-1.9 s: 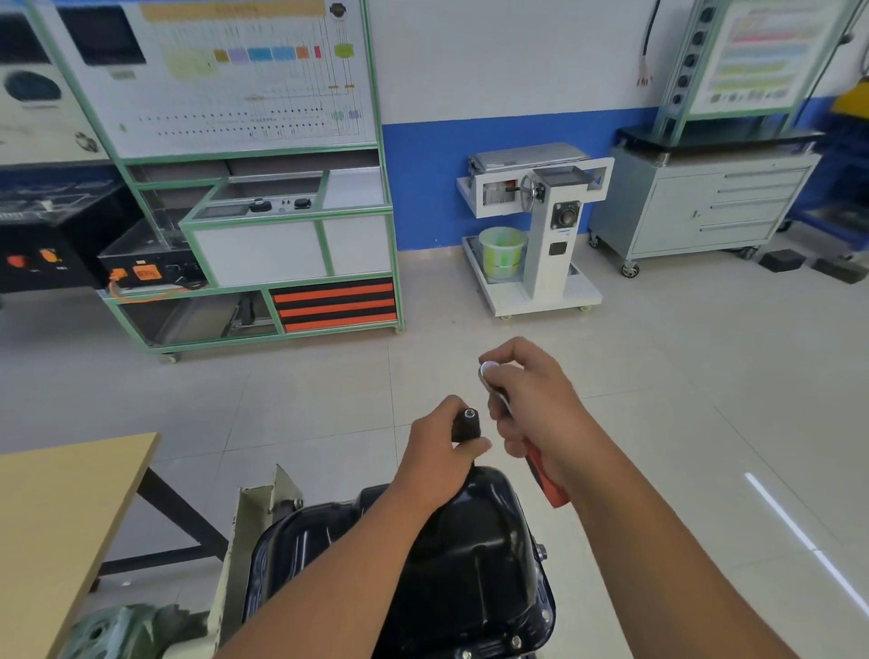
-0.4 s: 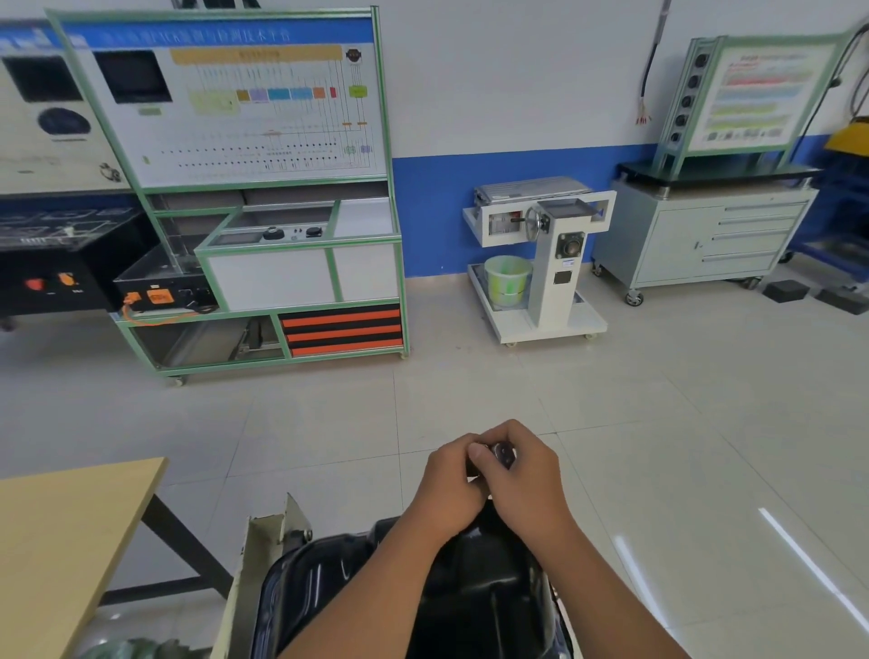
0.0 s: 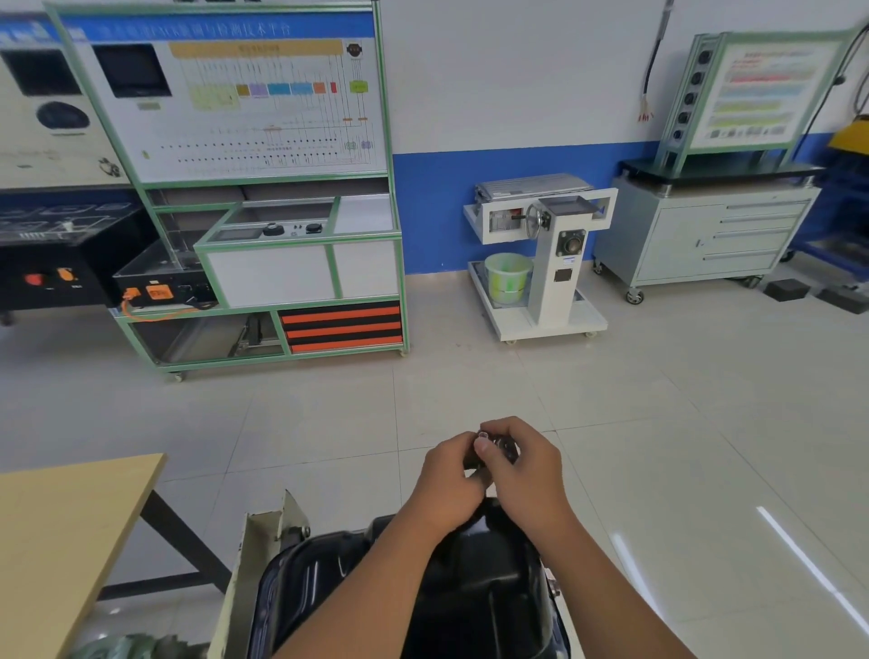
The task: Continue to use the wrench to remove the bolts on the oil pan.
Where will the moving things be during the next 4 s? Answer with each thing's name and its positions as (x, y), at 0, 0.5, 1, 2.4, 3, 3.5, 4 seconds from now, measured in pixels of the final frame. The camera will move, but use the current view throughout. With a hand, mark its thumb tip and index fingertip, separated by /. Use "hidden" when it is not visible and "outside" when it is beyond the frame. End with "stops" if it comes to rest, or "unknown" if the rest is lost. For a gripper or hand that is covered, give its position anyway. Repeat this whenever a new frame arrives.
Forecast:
ratchet wrench with red handle: (505, 450) (503, 444) (492, 445) (493, 457) hidden hidden (531, 469)
black-handled socket driver: (477, 459) (475, 466) hidden (489, 485) (487, 486) (488, 479) (484, 479)
left hand: (489, 467)/(501, 447) (493, 473)/(507, 461) (498, 482)/(503, 483) (479, 491)/(479, 505) (470, 501)/(473, 513) (479, 499)/(479, 513) (480, 494)/(483, 506)
right hand: (482, 445)/(478, 432) (477, 447)/(474, 443) (475, 452)/(493, 449) (478, 465)/(493, 467) (488, 452)/(494, 449) (497, 461)/(489, 450) (488, 460)/(469, 452)

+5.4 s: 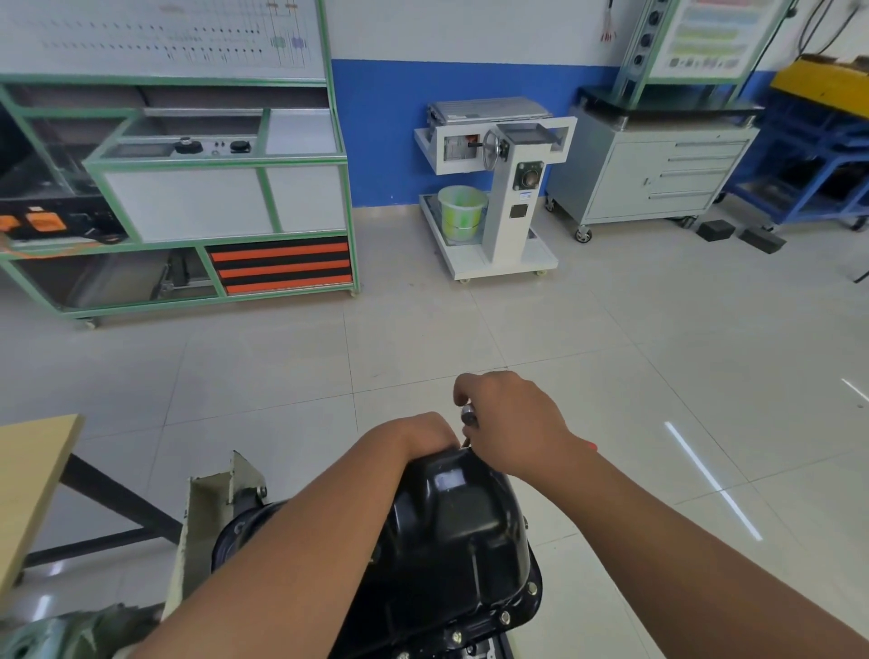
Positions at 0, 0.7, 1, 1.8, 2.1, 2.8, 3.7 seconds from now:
ratchet wrench with red handle: (523, 428) (485, 403) (490, 410) (519, 423) (518, 424) (544, 430) (613, 521)
black-handled socket driver: (467, 435) (477, 432) (478, 432) (497, 437) (498, 438) (512, 440) (564, 476)
right hand: (474, 414)/(462, 403) (469, 397)/(488, 399) (483, 414)/(467, 406) (501, 427)/(493, 416) (499, 423)/(497, 412) (513, 435)/(520, 431) (586, 471)/(597, 468)

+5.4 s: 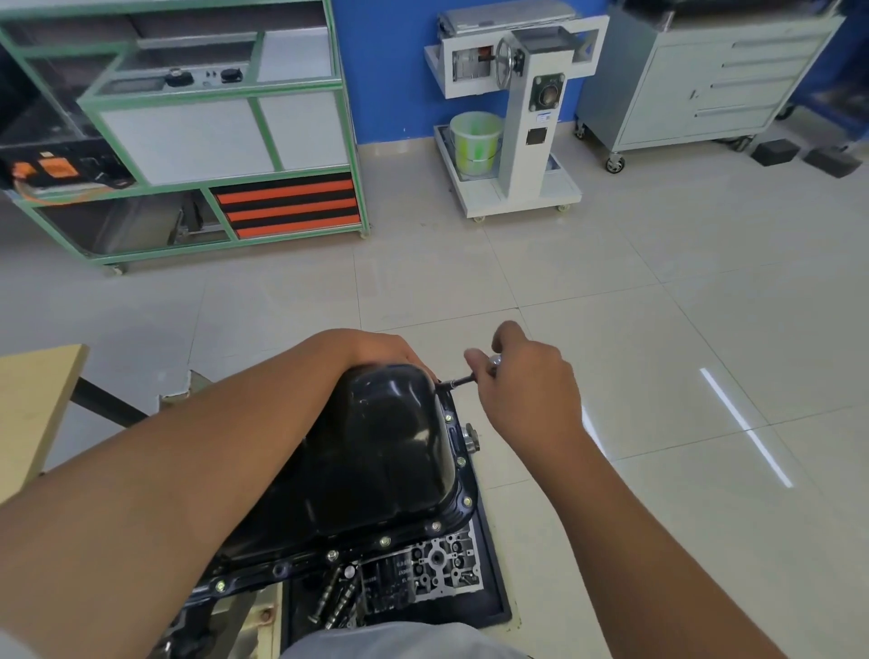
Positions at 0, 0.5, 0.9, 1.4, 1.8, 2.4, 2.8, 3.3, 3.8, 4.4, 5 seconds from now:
ratchet wrench with red handle: (498, 361) (447, 354) (470, 386) (505, 417) (508, 396) (479, 357) (483, 329) (508, 332) (515, 346) (509, 336) (512, 364)
black-handled socket driver: (477, 376) (443, 346) (444, 331) (432, 347) (442, 345) stops
right hand: (473, 346)/(495, 349) (441, 355)/(424, 318) (436, 332)/(440, 317) (520, 395)/(516, 377) (502, 331)/(494, 332) (451, 305)/(456, 313) (457, 305)/(465, 308) (464, 304)/(468, 312) (475, 303)/(481, 302) (459, 309)/(464, 313) (449, 318)/(458, 323)

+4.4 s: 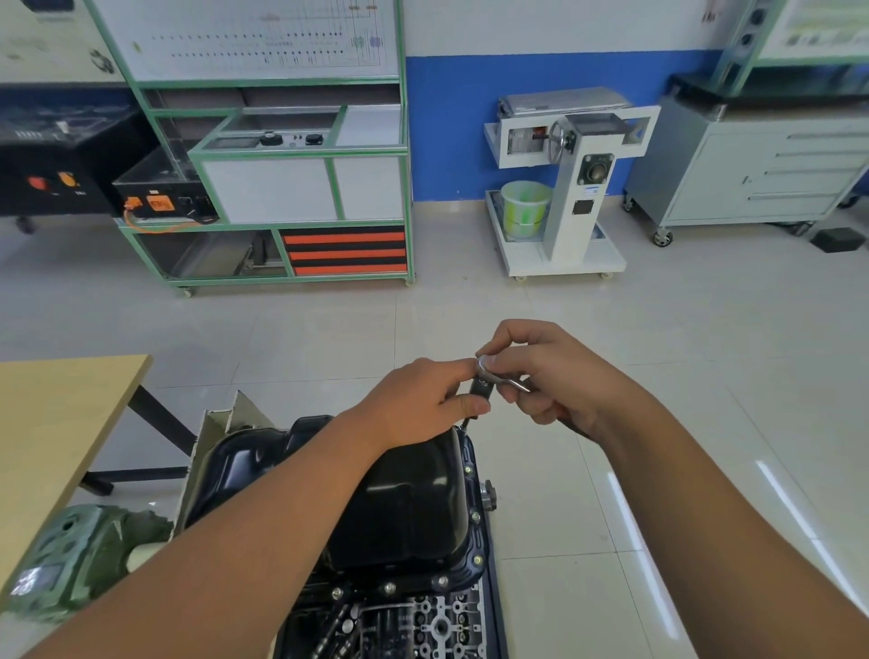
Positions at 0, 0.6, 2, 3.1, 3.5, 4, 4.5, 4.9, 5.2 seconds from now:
ratchet wrench with red handle: (532, 394) (533, 421) (524, 370) (501, 335) (518, 348) (534, 392) (528, 377) (526, 381) (528, 403)
left hand: (485, 397)/(491, 383) (483, 392)/(485, 387) (480, 394)/(484, 380) (485, 403)/(473, 391) (482, 404)/(482, 392) (482, 400)/(492, 383) (484, 400)/(494, 376) (482, 397)/(480, 387) (485, 395)/(483, 383)
right hand: (487, 363)/(491, 367) (478, 370)/(485, 376) (514, 358)/(510, 341) (484, 350)/(465, 348) (492, 354)/(479, 356) (486, 372)/(486, 360) (486, 359)/(473, 350) (474, 359)/(470, 350) (469, 372)/(477, 358)

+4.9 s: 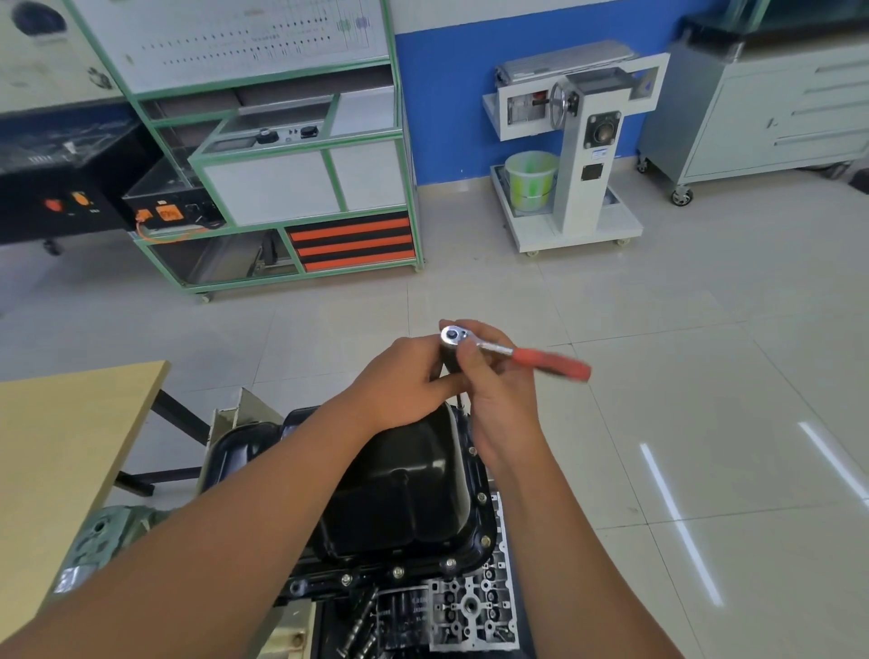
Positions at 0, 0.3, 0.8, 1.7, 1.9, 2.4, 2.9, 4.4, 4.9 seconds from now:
ratchet wrench with red handle: (515, 355) (519, 378) (523, 326) (515, 380) (502, 309) (519, 384) (513, 313) (518, 342) (514, 353)
left hand: (474, 376)/(473, 366) (475, 373)/(475, 361) (475, 377)/(467, 372) (475, 377)/(483, 361) (476, 375)/(482, 366) (477, 377)/(484, 360) (471, 377)/(472, 367) (476, 381)/(491, 349) (476, 380)/(492, 345)
right hand: (459, 337)/(455, 328) (455, 350)/(463, 335) (470, 333)/(462, 328) (441, 358)/(457, 341) (477, 330)/(459, 328) (454, 353)/(467, 338) (485, 327)/(464, 329) (465, 338)/(461, 335) (466, 339)/(464, 342)

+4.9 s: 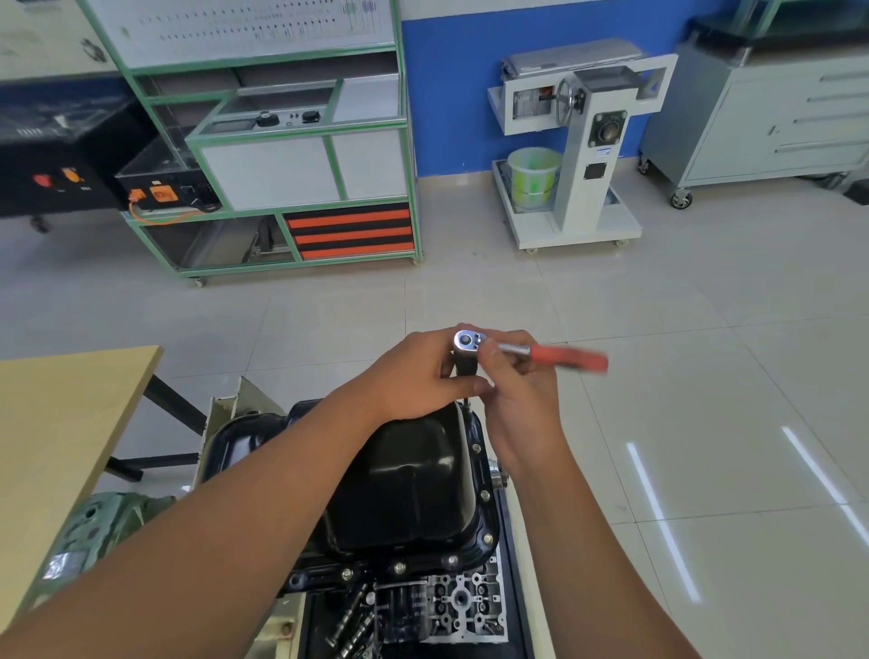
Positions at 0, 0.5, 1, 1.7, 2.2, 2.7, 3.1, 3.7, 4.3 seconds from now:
ratchet wrench with red handle: (530, 352) (530, 329) (454, 305) (551, 315) (684, 369) (719, 412) (711, 419) (683, 412) (668, 399)
black-handled socket driver: (466, 371) (469, 367) (464, 376) (494, 381) (586, 417) (609, 447) (602, 456) (583, 451) (571, 432)
left hand: (487, 378)/(504, 342) (488, 379)/(499, 350) (493, 392)/(488, 376) (470, 383)/(467, 391) (465, 416)/(461, 398) (460, 415)/(467, 405) (460, 401)/(471, 403) (460, 410)/(462, 413) (462, 413)/(461, 405)
right hand: (480, 336)/(478, 339) (492, 327)/(478, 334) (477, 332)/(469, 336) (535, 328)/(507, 329) (665, 366)/(638, 367) (701, 403)/(678, 403) (693, 412)/(669, 411) (669, 405)/(648, 404) (659, 393)/(640, 394)

